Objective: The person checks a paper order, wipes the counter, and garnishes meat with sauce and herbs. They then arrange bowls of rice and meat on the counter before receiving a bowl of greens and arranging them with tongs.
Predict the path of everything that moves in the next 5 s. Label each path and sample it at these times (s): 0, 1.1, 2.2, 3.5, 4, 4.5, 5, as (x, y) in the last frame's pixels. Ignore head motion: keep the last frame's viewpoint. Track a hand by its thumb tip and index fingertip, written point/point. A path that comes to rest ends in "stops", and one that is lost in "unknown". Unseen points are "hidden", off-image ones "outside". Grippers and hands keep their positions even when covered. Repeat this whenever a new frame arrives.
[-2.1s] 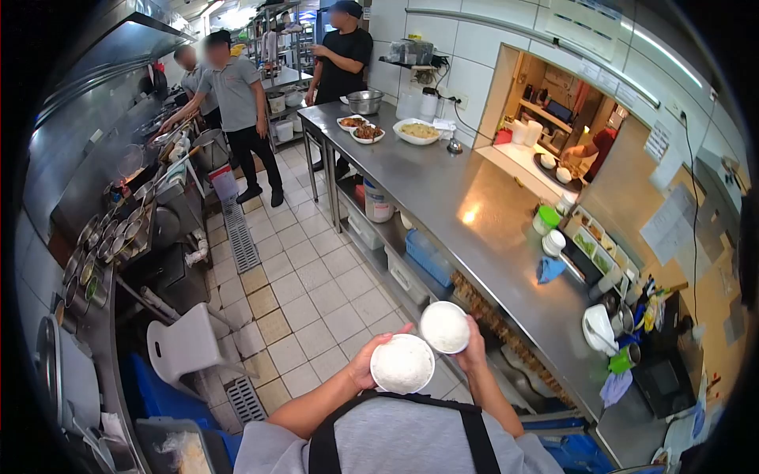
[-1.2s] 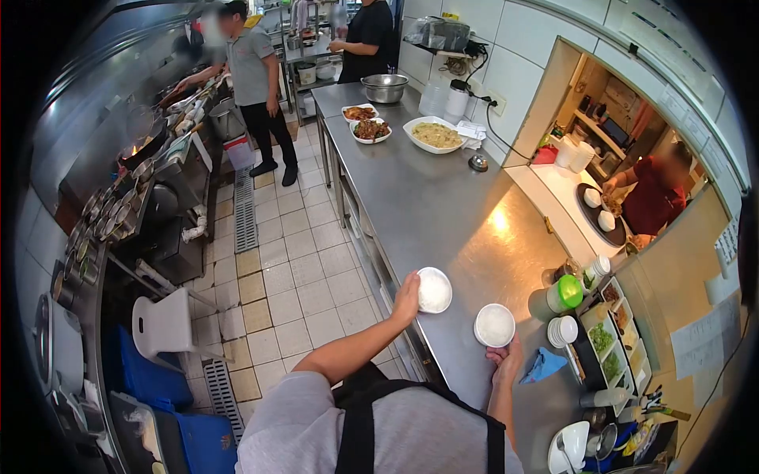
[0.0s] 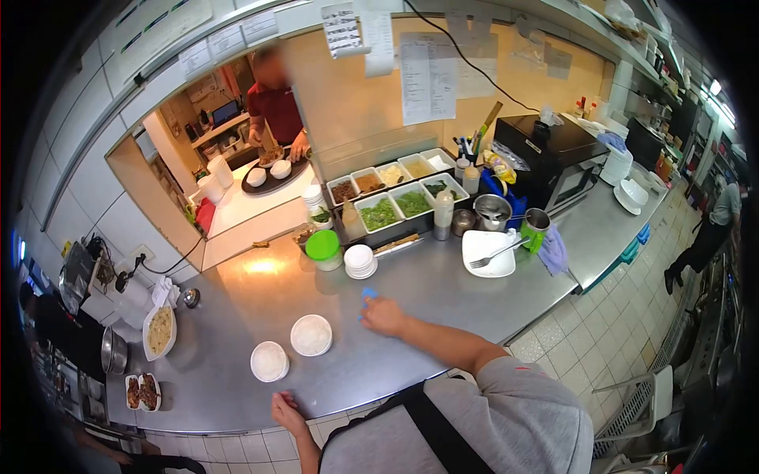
blue cleaning cloth: (370, 295) (408, 296) stops
printed paper order sheet: (428, 78) (424, 78) (420, 80) (429, 80) (432, 80) (433, 80) (434, 56)
left hand: (275, 394)/(289, 397) (351, 343)/(357, 346) (356, 337)/(360, 341) stops
right hand: (364, 323)/(369, 316) (455, 114)/(456, 112) (446, 117)/(449, 119) (463, 114)/(466, 109) (464, 114)/(463, 115) (465, 112)/(464, 115) (482, 58)/(474, 57)

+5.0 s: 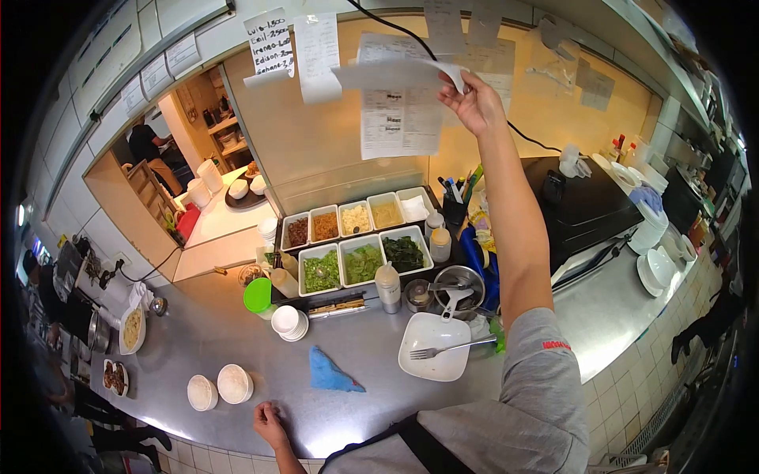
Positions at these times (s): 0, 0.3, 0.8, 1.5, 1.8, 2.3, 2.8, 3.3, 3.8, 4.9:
printed paper order sheet: (397, 71) (403, 40) (410, 31) (396, 29) (394, 29) (389, 30) (387, 29) (390, 29) (391, 36) (393, 108)
right hand: (465, 74)/(453, 72) (477, 51)/(463, 49) (481, 43)/(472, 44) (468, 34)/(461, 37) (466, 33)/(459, 36) (460, 32)/(455, 36) (456, 31)/(449, 34) (459, 28)/(452, 32) (462, 42)/(455, 46) (353, 423)/(337, 412)

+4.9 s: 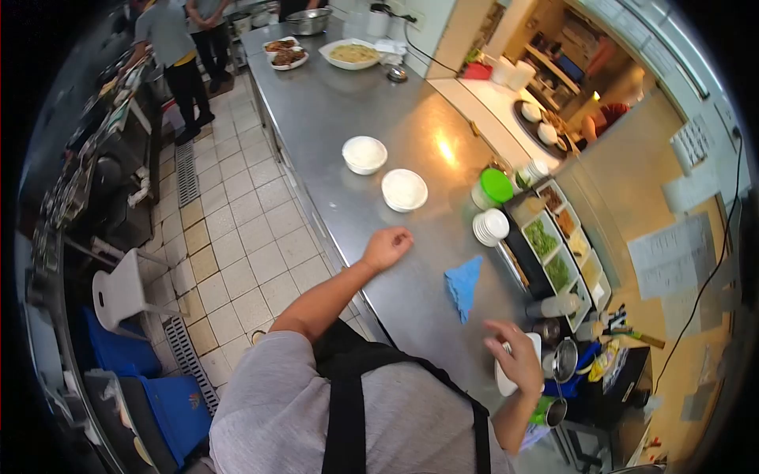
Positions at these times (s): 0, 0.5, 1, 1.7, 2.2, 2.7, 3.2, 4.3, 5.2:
blue cleaning cloth: (463, 284) (462, 269) (461, 269) (461, 267) (454, 270) (381, 221) (419, 197) (448, 273) (481, 321)
square white dish of meat and greens: (288, 58) (288, 58) (288, 58) (288, 58) (288, 58) (289, 61) (291, 75) (445, 223) (443, 247)
left hand: (410, 241)/(407, 241) (337, 172)/(339, 174) (330, 126)/(338, 139) (344, 139)/(351, 131) (268, 74)/(271, 76) (274, 61)/(276, 61) (271, 86)/(276, 87) (410, 212)/(418, 214) (412, 244)/(421, 243)
right hand: (488, 346)/(491, 326) (451, 275)/(465, 261) (450, 271)/(464, 258) (450, 270)/(463, 255) (437, 278)/(453, 261) (365, 217)/(385, 208) (410, 200)/(420, 191) (455, 267)/(469, 254) (492, 326)/(501, 312)

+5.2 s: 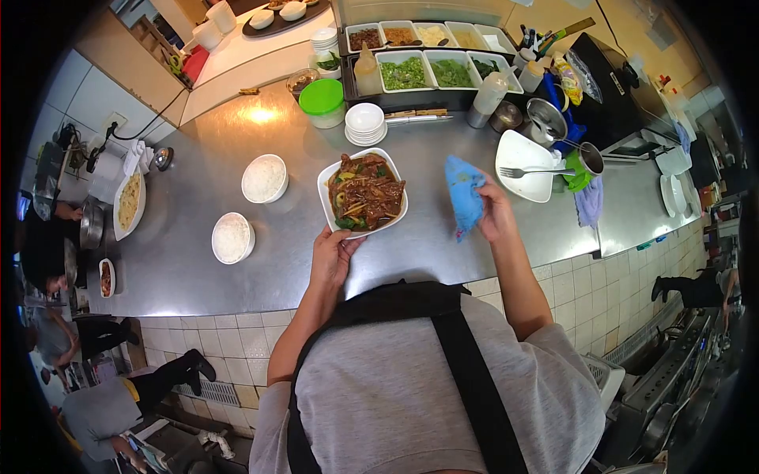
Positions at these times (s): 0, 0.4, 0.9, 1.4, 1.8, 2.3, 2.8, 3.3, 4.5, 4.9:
blue cleaning cloth: (465, 194) (443, 191) stops
metal tongs: hidden hidden hidden (578, 122) (430, 182) (406, 189) (380, 149) (368, 149) (517, 117) hidden
left hand: (347, 231)/(349, 219) (342, 228)/(349, 219) (282, 249)/(284, 240) (283, 249)/(286, 241) (283, 251)/(286, 243) (284, 251)/(286, 243) (286, 252)/(287, 244) (285, 253)/(285, 245) (290, 250)/(291, 241) (330, 230)/(328, 215)
right hand: (478, 188)/(466, 167) (484, 138)/(479, 125) (555, 107)/(555, 107) (590, 136)/(586, 126) (464, 185)/(454, 172) (434, 196)/(423, 182) (416, 154)/(406, 142) (395, 148)/(384, 138) (532, 132)/(533, 120) (519, 123)/(525, 118)

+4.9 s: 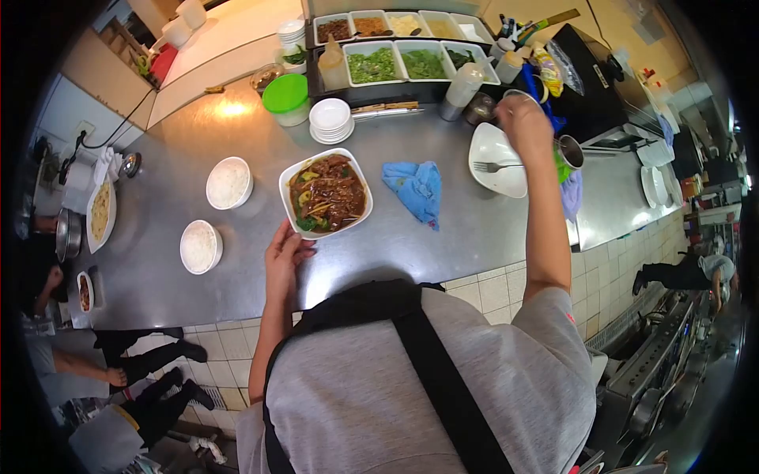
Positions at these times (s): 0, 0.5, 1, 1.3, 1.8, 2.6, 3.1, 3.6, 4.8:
blue cleaning cloth: (415, 190) (388, 180) (381, 185) (398, 186) (393, 181) (363, 149) (348, 131) (353, 159) (309, 150)
square white dish of meat and greens: (325, 193) (326, 193) (325, 193) (325, 193) (326, 196) (323, 206) (325, 205) (326, 204) (329, 209)
left hand: (296, 235)/(294, 219) (305, 234)/(302, 214) (304, 234)/(301, 213) (303, 235)/(302, 213) (306, 237)/(302, 216) (284, 228)/(285, 211) (284, 219)/(287, 204) (285, 219)/(289, 204) (288, 192)/(297, 186)
right hand: (495, 117)/(501, 111) (386, 177)/(389, 174) (368, 193)/(368, 191) (415, 165)/(413, 162) (400, 208)/(409, 206) (362, 163)/(364, 163) (334, 159)/(335, 157) (379, 174)/(378, 170) (336, 156)/(337, 153)

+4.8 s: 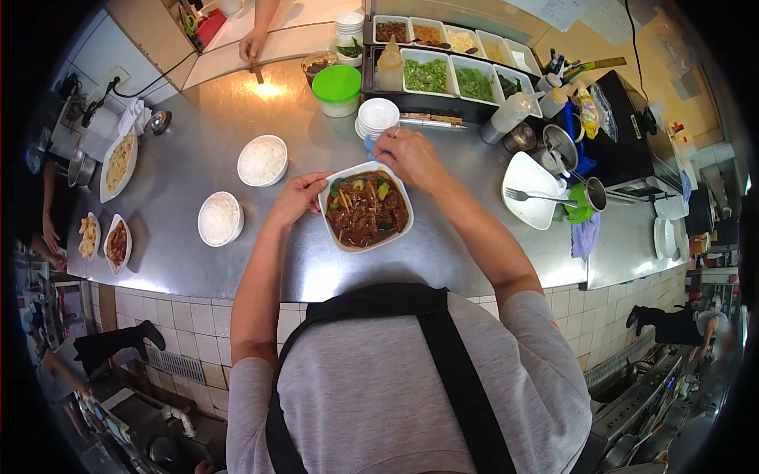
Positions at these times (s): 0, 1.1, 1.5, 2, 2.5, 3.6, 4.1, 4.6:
blue cleaning cloth: (372, 146) (415, 172) (415, 172) (415, 172) (415, 172) (351, 162) (409, 194) (418, 210)
square white dish of meat and greens: (365, 207) (354, 184) (354, 184) (354, 184) (356, 184) (350, 211) (349, 210) (340, 206)
squeeze bottle of amber sauce: (390, 66) (385, 65) (380, 112) (400, 165) (395, 60) (390, 67) stops
left hand: (326, 182)/(334, 178) (291, 245)/(284, 230) (284, 249)/(285, 242) (286, 247)/(287, 240) (328, 207)/(324, 190) (320, 230)/(318, 208) (319, 232)/(315, 209) (311, 238)/(301, 212)
right hand: (382, 156)/(383, 154) (377, 78)/(400, 60) (400, 118)/(385, 92) (419, 180)/(399, 150) (381, 71)/(405, 47) (362, 162)/(366, 159) (409, 180)/(410, 174) (421, 216)/(419, 197)

